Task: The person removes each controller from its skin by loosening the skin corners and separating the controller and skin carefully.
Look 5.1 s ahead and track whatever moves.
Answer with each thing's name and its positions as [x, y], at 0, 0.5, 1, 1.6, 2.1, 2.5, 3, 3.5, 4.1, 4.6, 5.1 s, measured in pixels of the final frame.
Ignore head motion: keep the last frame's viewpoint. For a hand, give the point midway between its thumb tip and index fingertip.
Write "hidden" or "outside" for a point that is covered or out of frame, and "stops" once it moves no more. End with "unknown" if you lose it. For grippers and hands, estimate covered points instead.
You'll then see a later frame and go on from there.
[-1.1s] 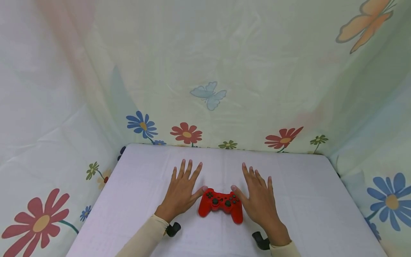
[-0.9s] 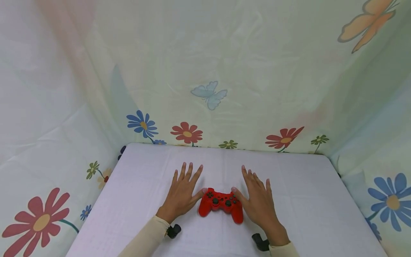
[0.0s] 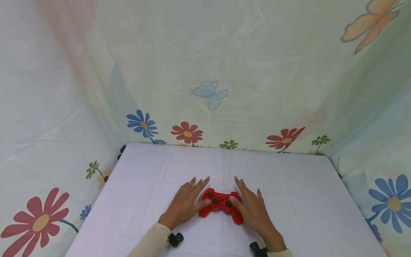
left hand: [219, 190] [220, 193] [222, 196] [220, 197] [219, 198] [218, 196] [217, 197] [217, 199] [218, 196] stops
right hand: [241, 187] [239, 193] [239, 197] stops

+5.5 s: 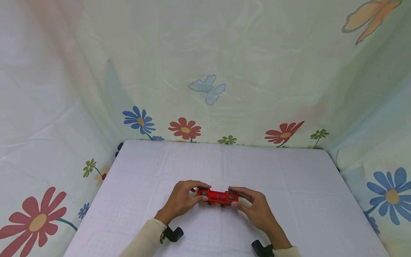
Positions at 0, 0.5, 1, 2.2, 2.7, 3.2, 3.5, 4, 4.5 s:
red game controller with silicone skin: [218, 198] [216, 200] [217, 202] [215, 204] [215, 205] [215, 206] [216, 205] [218, 203] [219, 201]
left hand: [218, 193] [219, 197] [222, 201] [221, 205] [221, 205] [220, 206] [221, 204] [222, 200] [223, 198]
right hand: [239, 197] [237, 200] [237, 202] [231, 203] [233, 205] [236, 207] [236, 206] [240, 206] [241, 204]

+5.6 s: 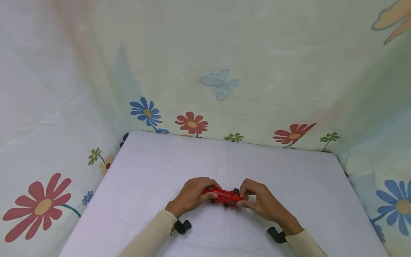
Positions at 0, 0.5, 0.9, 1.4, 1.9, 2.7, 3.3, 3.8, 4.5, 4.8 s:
right hand: [248, 202] [246, 199] [248, 200] [248, 202] [250, 206] [238, 194] [238, 197] [238, 200] [239, 204] [239, 200]

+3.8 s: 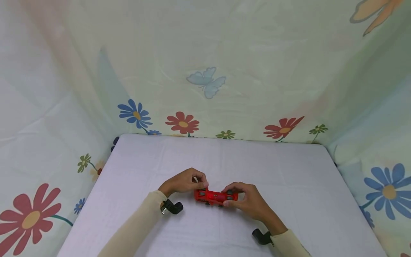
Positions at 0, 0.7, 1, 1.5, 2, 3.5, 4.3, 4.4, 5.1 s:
left hand: [216, 188] [217, 192] [215, 188] [211, 187] [217, 198] [217, 196] [205, 195] [206, 193] [212, 188]
right hand: [231, 197] [232, 201] [232, 197] [232, 196] [231, 198] [231, 198] [232, 196] [232, 195] [236, 185]

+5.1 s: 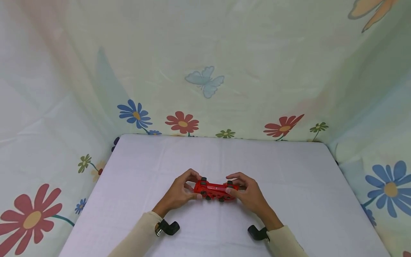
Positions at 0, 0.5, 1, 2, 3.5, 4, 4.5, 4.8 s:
left hand: [212, 187] [211, 182] [211, 182] [209, 183] [210, 180] [211, 180] [213, 176] [212, 175]
right hand: [236, 184] [241, 191] [242, 188] [242, 187] stops

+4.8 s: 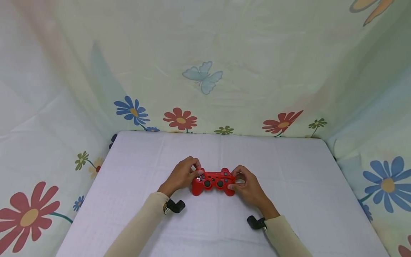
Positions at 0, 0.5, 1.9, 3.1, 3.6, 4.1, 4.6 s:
left hand: [210, 172] [207, 175] [208, 180] [207, 181] [204, 183] stops
right hand: [239, 181] [237, 180] [231, 182] [210, 179] [217, 176] [235, 183] [237, 184]

